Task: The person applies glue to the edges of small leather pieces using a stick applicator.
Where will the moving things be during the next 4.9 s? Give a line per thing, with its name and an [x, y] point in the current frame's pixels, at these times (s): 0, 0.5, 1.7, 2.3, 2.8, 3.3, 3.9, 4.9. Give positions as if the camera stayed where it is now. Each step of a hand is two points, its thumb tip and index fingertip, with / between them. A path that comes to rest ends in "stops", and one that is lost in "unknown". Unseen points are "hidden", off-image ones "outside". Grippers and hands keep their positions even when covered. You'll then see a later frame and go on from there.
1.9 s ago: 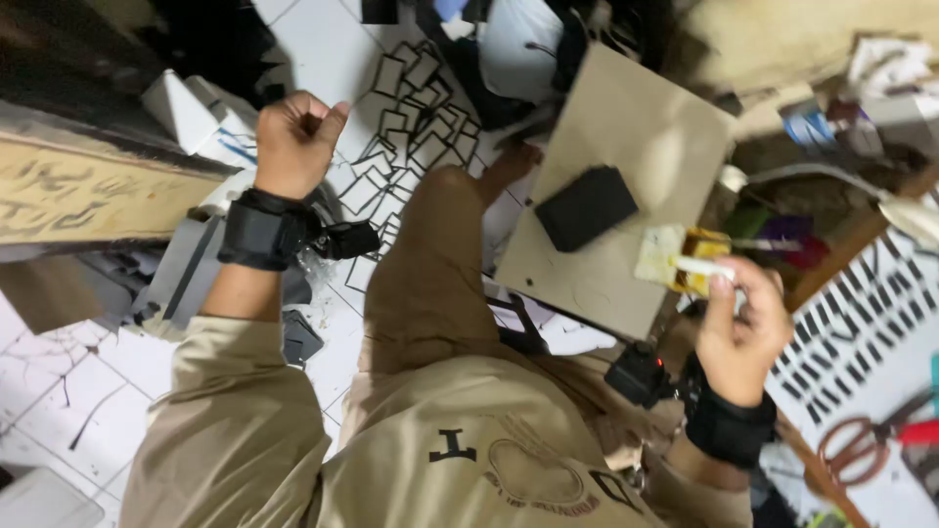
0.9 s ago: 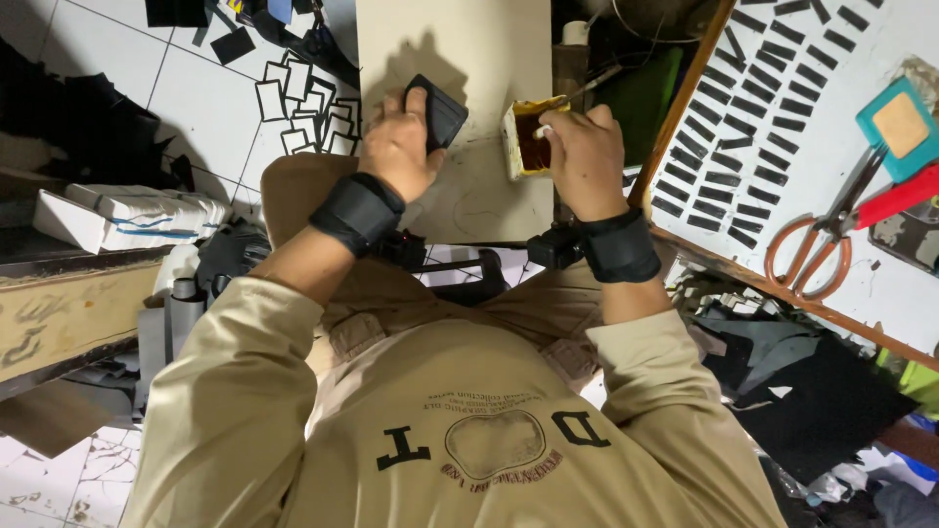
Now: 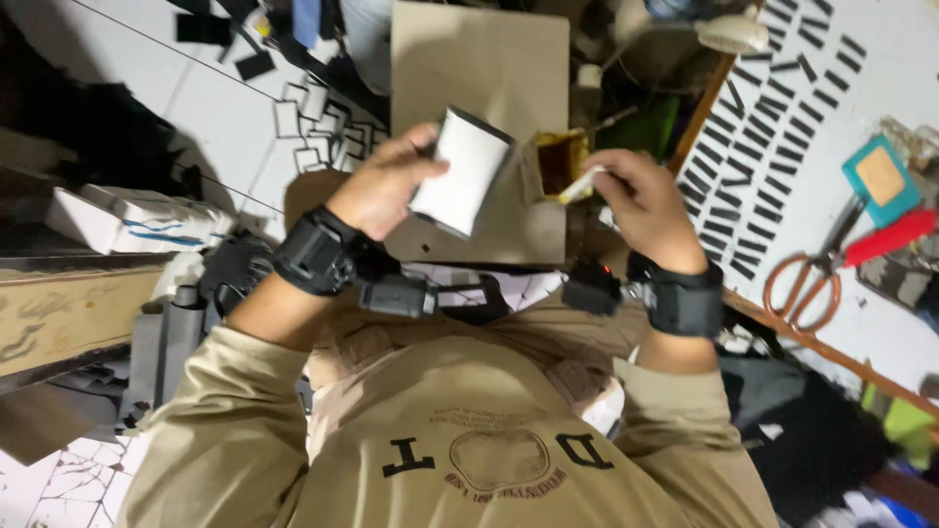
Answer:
white glue applicator stick: [581, 185] [559, 198] [489, 221] [503, 218] [480, 216] [478, 208] [495, 210] [493, 162]
black leather piece with white backing: [461, 172] [437, 230] [423, 232] [419, 230] [414, 228] [417, 226] [414, 218] [243, 227]
left hand: [440, 165]/[447, 128] [449, 201]/[463, 184] [435, 211]/[454, 194] [424, 211]/[438, 192] [417, 210]/[431, 189] [414, 210]/[431, 188] [406, 203]/[422, 180] [226, 229]/[216, 223]
right hand: [591, 182]/[584, 170] [584, 187]/[576, 175] [532, 225]/[494, 219] [527, 216]/[512, 208] [516, 213]/[487, 207] [505, 206]/[485, 198] [521, 212]/[502, 202] [504, 156]/[509, 155]

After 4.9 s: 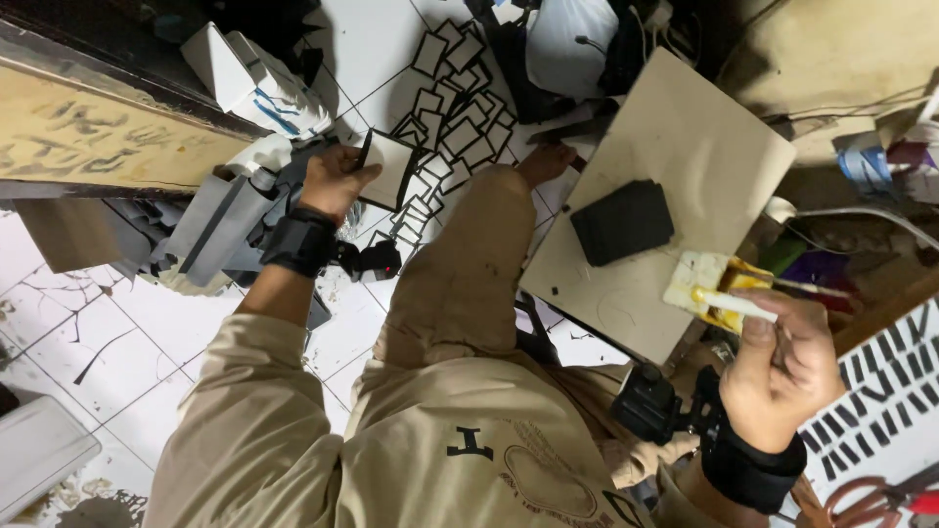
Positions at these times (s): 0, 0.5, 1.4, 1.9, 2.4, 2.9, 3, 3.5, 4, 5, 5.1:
white glue applicator stick: [734, 304] [729, 268] [766, 318] [756, 308] [742, 301] [764, 323] [756, 326] outside [849, 374] [800, 362] [804, 355]
black leather piece with white backing: [386, 169] [415, 49] hidden hidden hidden hidden hidden hidden hidden hidden hidden
black leather piece with white backing: [622, 223] [622, 223] [622, 223] [643, 216] [636, 232] [606, 216] [612, 229] [670, 260] [714, 319] [714, 332] [716, 332]
left hand: [379, 169]/[369, 156] [362, 58]/[334, 54] [601, 188]/[601, 176] [610, 244]/[627, 198] [629, 230]/[657, 162] [588, 210]/[590, 188] [591, 229]/[603, 196] [643, 264]/[648, 244] [687, 321]/[733, 274] [682, 331]/[736, 279] [684, 333]/[736, 281]
right hand: [754, 309]/[755, 308] [748, 281]/[751, 275] [784, 331]/[788, 317] [765, 313]/[770, 301] [750, 301]/[748, 291] [779, 323]/[782, 313] [775, 326]/[777, 316] outside [876, 397]/[884, 382] [832, 390]/[826, 375] [841, 384]/[831, 370]

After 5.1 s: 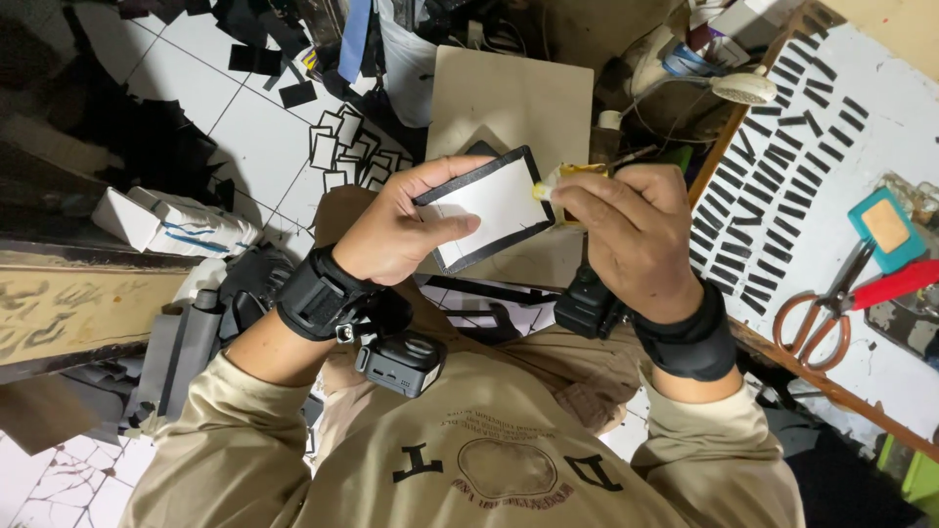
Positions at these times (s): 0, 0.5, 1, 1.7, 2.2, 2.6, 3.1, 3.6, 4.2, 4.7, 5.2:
white glue applicator stick: [546, 191] [542, 189] [537, 190] [565, 211] [584, 195] [545, 175] [516, 160] [557, 169] [620, 195] [584, 183] [594, 190]
black leather piece with white backing: [484, 208] [483, 213] [482, 217] [459, 200] [400, 190] [293, 229] [305, 158] stops
left hand: [477, 225]/[493, 166] [476, 229]/[493, 170] [478, 232]/[497, 175] [444, 220]/[453, 164] [356, 203]/[347, 178] [247, 235]/[237, 225] [239, 186]/[225, 188] [216, 176]/[207, 185] [481, 183]/[470, 157] [482, 188]/[467, 135] [492, 198]/[469, 152]
right hand: [588, 199]/[562, 190] [568, 199]/[552, 188] [558, 201]/[542, 190] [598, 211]/[594, 210] [592, 188]/[602, 190] [561, 180]/[565, 171] [527, 159]/[530, 146] [569, 172]/[569, 166] [629, 199]/[625, 188] [590, 182]/[583, 172] [603, 180]/[598, 175]

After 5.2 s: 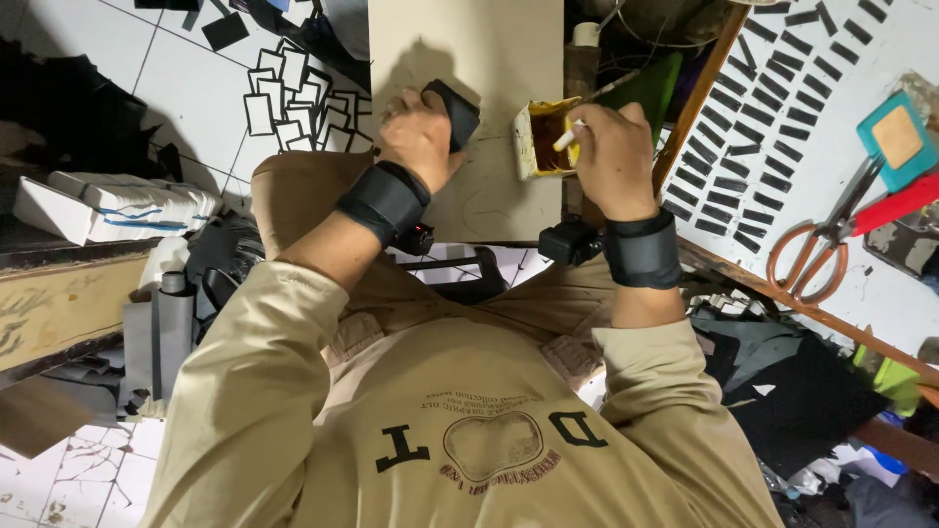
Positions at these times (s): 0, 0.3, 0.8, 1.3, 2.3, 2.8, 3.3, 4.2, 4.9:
white glue applicator stick: [568, 138] [569, 153] [743, 112] [589, 142] [504, 154] [504, 155] [504, 155] [515, 201] [500, 168]
black leather piece with white backing: [455, 114] [452, 109] [366, 46] [440, 142] [439, 152] [439, 152] [437, 152] [429, 149] [206, 176]
left hand: [458, 154]/[425, 105] [446, 135]/[425, 120] [353, 68]/[330, 38] [442, 161]/[445, 128] [434, 172]/[438, 125] [433, 175]/[436, 127] [429, 176]/[433, 130] [409, 174]/[413, 128] [145, 200]/[125, 186]
right hand: [578, 125]/[571, 120] [580, 141]/[576, 132] [775, 112]/[772, 104] [622, 144]/[612, 125] [546, 168]/[515, 148] [550, 169]/[520, 146] [543, 167]/[515, 142] [527, 198]/[520, 180] [512, 161]/[519, 147]

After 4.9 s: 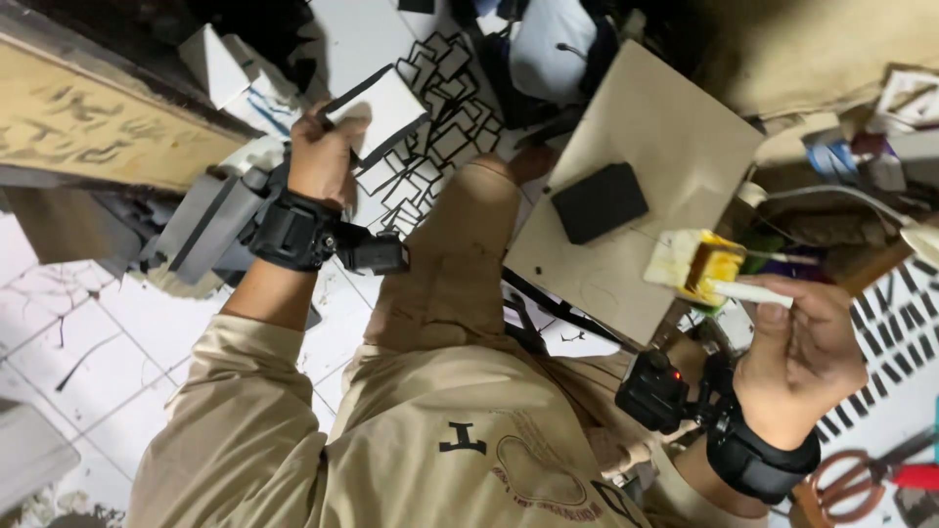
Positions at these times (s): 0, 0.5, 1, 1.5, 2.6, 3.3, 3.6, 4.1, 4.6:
white glue applicator stick: [748, 292] [695, 239] [697, 240] [744, 265] [723, 258] [824, 296] [769, 273] [722, 255] [711, 255]
black leather piece with white backing: [376, 116] [354, 102] [398, 90] stops
black leather piece with white backing: [600, 202] [600, 202] [600, 202] [600, 202] [616, 193] [630, 225] [630, 246] [626, 245] [619, 246]
left hand: [363, 120]/[353, 99] [339, 100]/[322, 91] [326, 80]/[326, 87] [551, 146]/[550, 141] [599, 235]/[616, 176] [645, 231]/[665, 220] [648, 255]/[672, 244] stops
right hand: [774, 296]/[774, 286] [714, 248]/[718, 236] [715, 245]/[719, 237] [755, 273]/[759, 263] [738, 255]/[737, 249] [853, 302]/[852, 290] [788, 284]/[794, 267] [753, 277]/[744, 257] [737, 284]/[727, 264]

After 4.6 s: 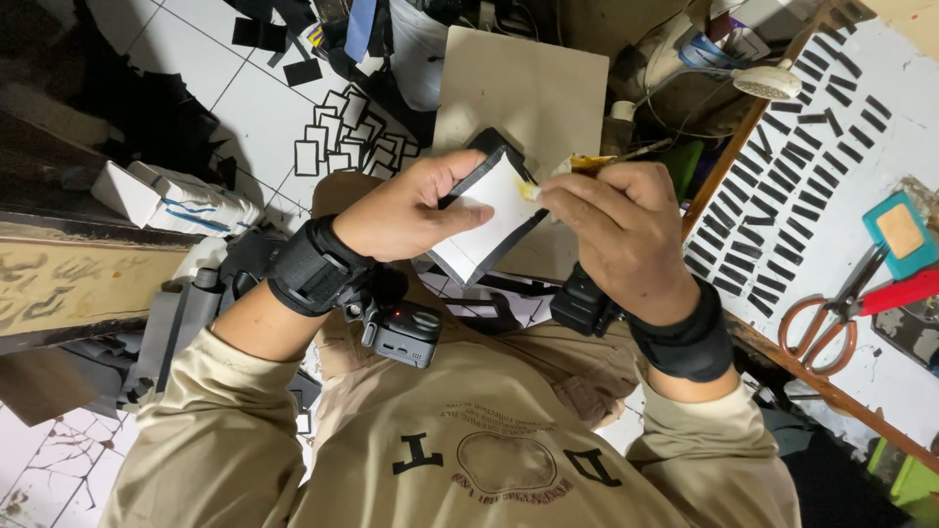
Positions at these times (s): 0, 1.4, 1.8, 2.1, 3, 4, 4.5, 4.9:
white glue applicator stick: [533, 192] [555, 204] [678, 220] [641, 209] [578, 185] [630, 197] [610, 186] [605, 191]
black leather piece with white backing: [484, 216] [479, 215] [472, 206] [442, 199] [307, 166] stops
left hand: [494, 216]/[513, 194] [483, 217]/[506, 188] [457, 208]/[473, 182] [404, 199]/[404, 180] [222, 198]/[195, 197] [486, 179]/[472, 155] [496, 187]/[492, 155] [503, 163]/[496, 124]
right hand: [567, 208]/[544, 194] [597, 211]/[575, 196] [703, 219]/[713, 207] [666, 210]/[673, 202] [596, 194]/[599, 181] [641, 203]/[641, 189] [617, 185]/[614, 177] [611, 188]/[605, 183]

